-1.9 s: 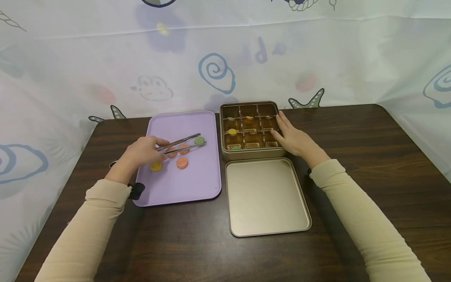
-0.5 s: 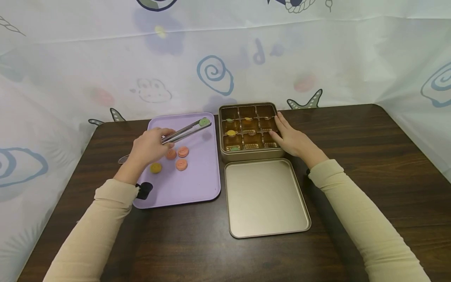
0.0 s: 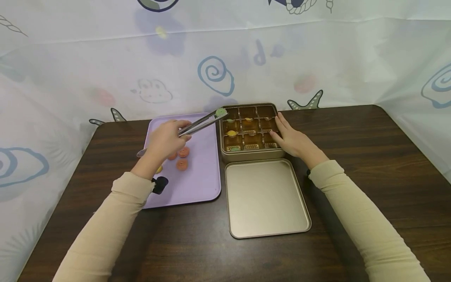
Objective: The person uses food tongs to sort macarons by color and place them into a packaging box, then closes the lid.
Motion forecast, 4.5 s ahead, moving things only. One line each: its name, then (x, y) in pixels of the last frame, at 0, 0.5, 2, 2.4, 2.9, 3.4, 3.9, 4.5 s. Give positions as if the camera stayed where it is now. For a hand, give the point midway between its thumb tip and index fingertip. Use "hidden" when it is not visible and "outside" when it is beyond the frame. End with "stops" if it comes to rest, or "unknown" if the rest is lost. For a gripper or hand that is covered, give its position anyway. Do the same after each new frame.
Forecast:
metal food tongs: (182, 132) (200, 134) (209, 139) (205, 142) (189, 147) (169, 151) (152, 156) (142, 161)
green macaron: (221, 113) (239, 118) (252, 131) stops
left hand: (185, 131) (202, 133) (210, 140) (206, 142) (189, 147) (174, 150) (157, 155) (150, 161)

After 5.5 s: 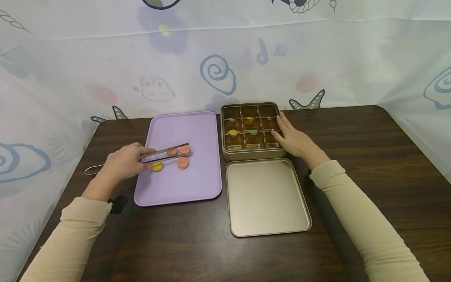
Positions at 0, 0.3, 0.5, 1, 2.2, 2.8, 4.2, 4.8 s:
metal food tongs: (142, 159) (142, 159) (142, 159) (145, 156) (189, 146) (207, 152) (213, 152) (198, 153)
pink macaron: (185, 150) (185, 149) (185, 149) (188, 137) (230, 127) (249, 137) (254, 146) (254, 146)
left hand: (146, 159) (146, 159) (146, 159) (151, 154) (194, 144) (210, 150) (215, 150) (201, 151)

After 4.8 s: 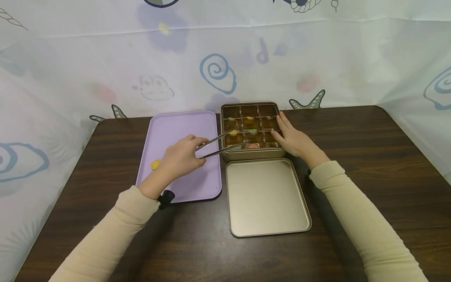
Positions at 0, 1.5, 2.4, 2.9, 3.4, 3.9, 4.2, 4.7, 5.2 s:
metal food tongs: (198, 153) (145, 161) (133, 162) (128, 165) (129, 165) (131, 162) (138, 157) (160, 144) (193, 127)
pink macaron: (172, 151) (172, 151) (172, 151) (172, 151) (172, 150) (174, 145) (180, 138) (202, 125) (230, 109)
left hand: (201, 151) (151, 160) (137, 161) (132, 163) (134, 164) (138, 161) (145, 155) (167, 142) (196, 126)

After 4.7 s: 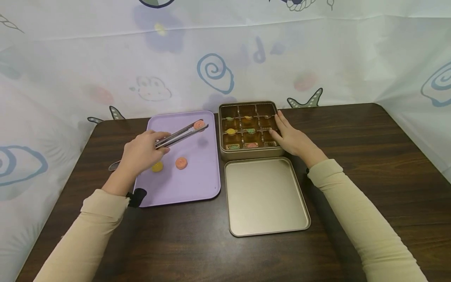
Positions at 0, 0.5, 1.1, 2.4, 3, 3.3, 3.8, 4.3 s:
metal food tongs: (158, 145) (190, 127) (220, 121) (217, 128) (168, 146) (150, 155) (136, 167) (129, 174)
pink macaron: (199, 125) (228, 108) (251, 104) (264, 116) stops
left hand: (164, 143) (194, 126) (220, 119) (217, 125) (174, 141) (159, 151) (144, 165) (137, 173)

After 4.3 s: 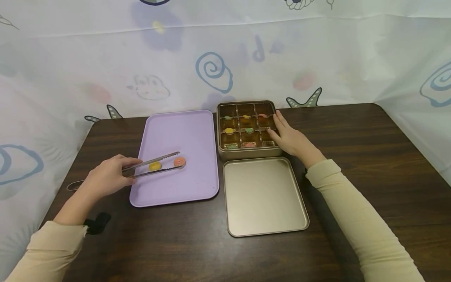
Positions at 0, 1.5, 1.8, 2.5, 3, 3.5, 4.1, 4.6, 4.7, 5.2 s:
metal food tongs: (126, 173) (142, 160) (156, 149) (195, 133) (216, 134) (227, 130) (224, 132) (203, 139) (198, 140) (165, 149)
pink macaron: (180, 162) (191, 145) (203, 131) (238, 119) (255, 121) (263, 118) (267, 130) stops
left hand: (134, 173) (151, 159) (163, 146) (199, 132) (218, 133) (227, 129) (221, 130) (204, 137) (199, 138) (171, 146)

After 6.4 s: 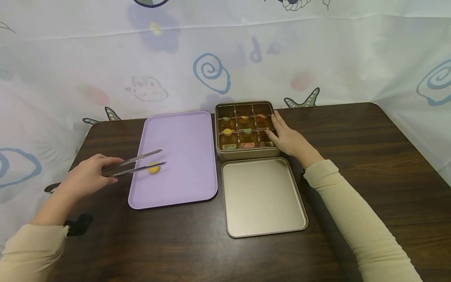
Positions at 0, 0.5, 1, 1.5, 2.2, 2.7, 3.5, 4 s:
metal food tongs: (106, 172) (102, 180) (104, 180) (119, 168) (153, 151) (180, 142) (213, 141) (224, 142)
yellow macaron: (154, 168) (153, 167) (156, 165) (168, 153) (200, 138) (225, 130) (254, 134) (262, 137)
left hand: (115, 171) (112, 178) (116, 177) (129, 167) (161, 150) (186, 142) (216, 141) (223, 140)

